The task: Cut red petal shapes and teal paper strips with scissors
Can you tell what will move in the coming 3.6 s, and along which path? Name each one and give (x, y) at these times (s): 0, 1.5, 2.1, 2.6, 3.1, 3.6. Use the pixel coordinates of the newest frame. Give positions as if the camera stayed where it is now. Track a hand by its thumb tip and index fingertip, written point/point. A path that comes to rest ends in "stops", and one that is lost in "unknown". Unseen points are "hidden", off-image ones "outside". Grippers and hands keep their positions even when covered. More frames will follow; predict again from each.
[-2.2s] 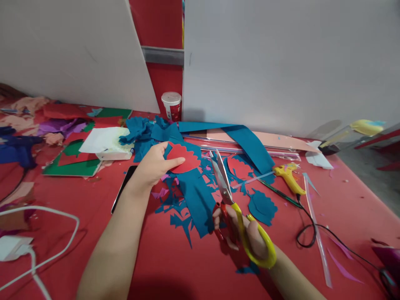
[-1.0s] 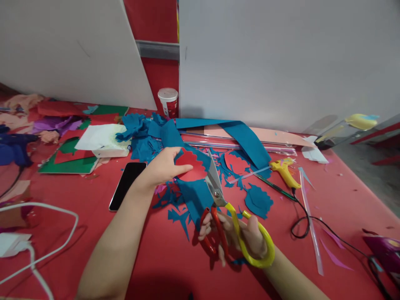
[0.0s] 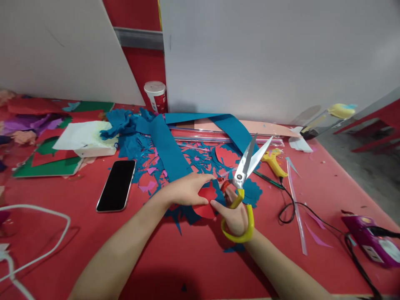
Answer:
scissors with yellow and red handles: (238, 183) (228, 182) (218, 192) stops
red petal template stacked on teal paper: (206, 202) (198, 160) (195, 146) (194, 147) (197, 149) (197, 149)
left hand: (208, 202)/(217, 178) (198, 160)/(192, 162) (193, 148)/(188, 149) (191, 149)/(189, 149) (193, 152)/(191, 149) (194, 153)/(192, 151)
right hand: (211, 199)/(216, 186) (220, 192)/(212, 190) (227, 221)/(204, 195) (235, 217)/(204, 199) (244, 217)/(202, 202) (245, 214)/(202, 203)

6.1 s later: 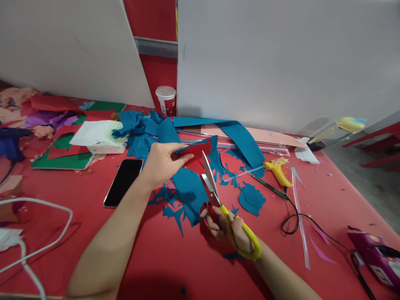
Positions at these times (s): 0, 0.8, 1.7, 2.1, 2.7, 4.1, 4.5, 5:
scissors with yellow and red handles: (216, 203) (218, 198) (223, 198) (225, 198) (229, 198) (232, 197) (231, 197) (229, 198)
red petal template stacked on teal paper: (197, 155) (198, 153) (205, 153) (206, 153) (211, 161) (221, 169) (215, 165) (212, 162)
left hand: (194, 156)/(193, 149) (197, 155)/(196, 148) (202, 155)/(198, 154) (206, 156)/(202, 152) (211, 164)/(207, 159) (224, 171)/(221, 166) (218, 168)/(216, 167) (217, 167)/(212, 164)
right hand: (238, 217)/(203, 216) (237, 214)/(203, 213) (243, 213)/(208, 212) (246, 214)/(208, 211) (250, 214)/(210, 210) (253, 219)/(212, 207) (252, 216)/(212, 209) (252, 217)/(211, 210)

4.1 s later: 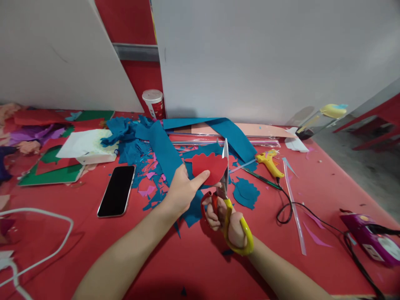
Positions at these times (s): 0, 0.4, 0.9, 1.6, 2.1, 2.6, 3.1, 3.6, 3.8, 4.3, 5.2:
scissors with yellow and red handles: (223, 194) (222, 194) (220, 196) (237, 183) (236, 188) (238, 186) (236, 183) (229, 189) (232, 191) (231, 197) (231, 197)
red petal template stacked on teal paper: (209, 167) (203, 165) (198, 161) (209, 190) (208, 193) (204, 190) (200, 180) (184, 164) (182, 160) (184, 164) (195, 167)
left hand: (212, 169)/(210, 164) (205, 167)/(204, 166) (203, 166)/(199, 164) (207, 190)/(204, 188) (208, 188)/(193, 188) (204, 185)/(193, 189) (200, 178)/(187, 182) (186, 161)/(180, 162) (183, 157)/(179, 157) (186, 162)/(181, 162) (197, 165)/(192, 160)
right hand: (243, 213)/(205, 206) (242, 211)/(205, 208) (242, 212)/(204, 209) (217, 196)/(225, 202) (214, 196)/(223, 203) (217, 193)/(220, 201) (217, 193)/(218, 202) (235, 197)/(222, 202) (244, 204)/(229, 206) (247, 214)/(224, 205) (251, 210)/(222, 208)

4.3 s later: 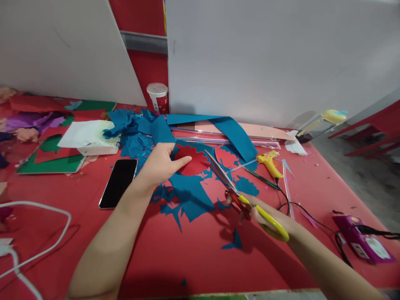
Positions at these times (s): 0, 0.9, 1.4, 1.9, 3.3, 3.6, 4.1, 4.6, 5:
red petal template stacked on teal paper: (191, 159) (201, 163) (205, 163) (209, 164) (215, 169) (215, 169) (212, 167) (211, 166) (214, 169)
left hand: (193, 157)/(187, 158) (204, 161)/(198, 156) (208, 161)/(203, 154) (211, 160)/(204, 154) (215, 164)/(210, 162) (215, 164)/(211, 161) (212, 162)/(207, 159) (212, 162)/(208, 157) (214, 164)/(209, 161)
right hand: (251, 210)/(226, 202) (255, 207)/(226, 204) (258, 206)/(223, 203) (257, 205)/(215, 200) (249, 205)/(213, 206) (247, 204)/(214, 204) (248, 204)/(215, 208) (253, 201)/(216, 215) (253, 204)/(215, 212)

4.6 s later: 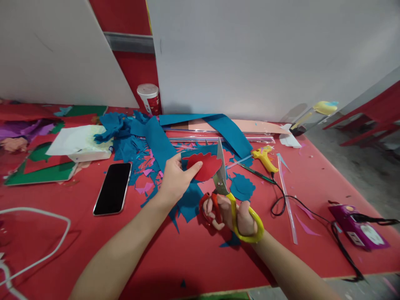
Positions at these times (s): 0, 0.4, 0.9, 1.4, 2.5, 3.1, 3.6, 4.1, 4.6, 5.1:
scissors with yellow and red handles: (223, 191) (223, 191) (223, 190) (221, 191) (220, 192) (219, 193) (217, 193) (216, 194) (223, 185) (231, 186)
red petal template stacked on teal paper: (203, 166) (207, 168) (208, 169) (208, 168) (202, 165) (197, 164) (192, 162) (191, 162) (195, 175) (207, 197)
left hand: (204, 161)/(200, 156) (206, 163)/(202, 161) (207, 164)/(202, 161) (208, 164)/(200, 162) (202, 161)/(198, 161) (198, 161)/(195, 159) (193, 159)/(191, 156) (191, 160)/(189, 155) (196, 173)/(196, 158) (206, 196)/(215, 184)
right hand: (247, 198)/(212, 214) (247, 201)/(211, 211) (243, 203)/(212, 211) (242, 203)/(210, 212) (236, 201)/(212, 215) (234, 200)/(214, 216) (231, 199)/(215, 217) (229, 199)/(217, 218) (217, 194)/(214, 206) (210, 199)/(219, 202)

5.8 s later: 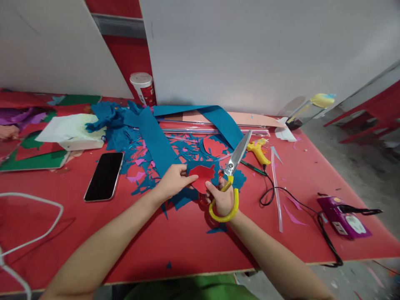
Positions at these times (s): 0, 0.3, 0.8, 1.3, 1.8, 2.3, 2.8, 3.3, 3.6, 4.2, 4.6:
scissors with yellow and red handles: (229, 172) (215, 173) (205, 180) (202, 183) (202, 185) stops
red petal template stacked on teal paper: (201, 178) (189, 161) (176, 143) (168, 133) (178, 139) (180, 141) (180, 143) (180, 144) (179, 144) (170, 137) (174, 140)
left hand: (202, 176)/(192, 179) (189, 162)/(173, 166) (177, 147)/(166, 152) (162, 137)/(152, 149) (170, 146)/(167, 153) (171, 146)/(168, 155) (172, 146)/(171, 152) (171, 147)/(170, 154) (172, 148)/(172, 146) (165, 141)/(160, 146) (169, 145)/(164, 148)
right hand: (205, 180)/(215, 186) (203, 188)/(198, 184) (202, 205)/(191, 193) (207, 212)/(191, 195) (210, 209)/(190, 197) (212, 205)/(191, 198) (217, 201)/(192, 198) (222, 200)/(192, 201) (223, 201)/(192, 205) stops

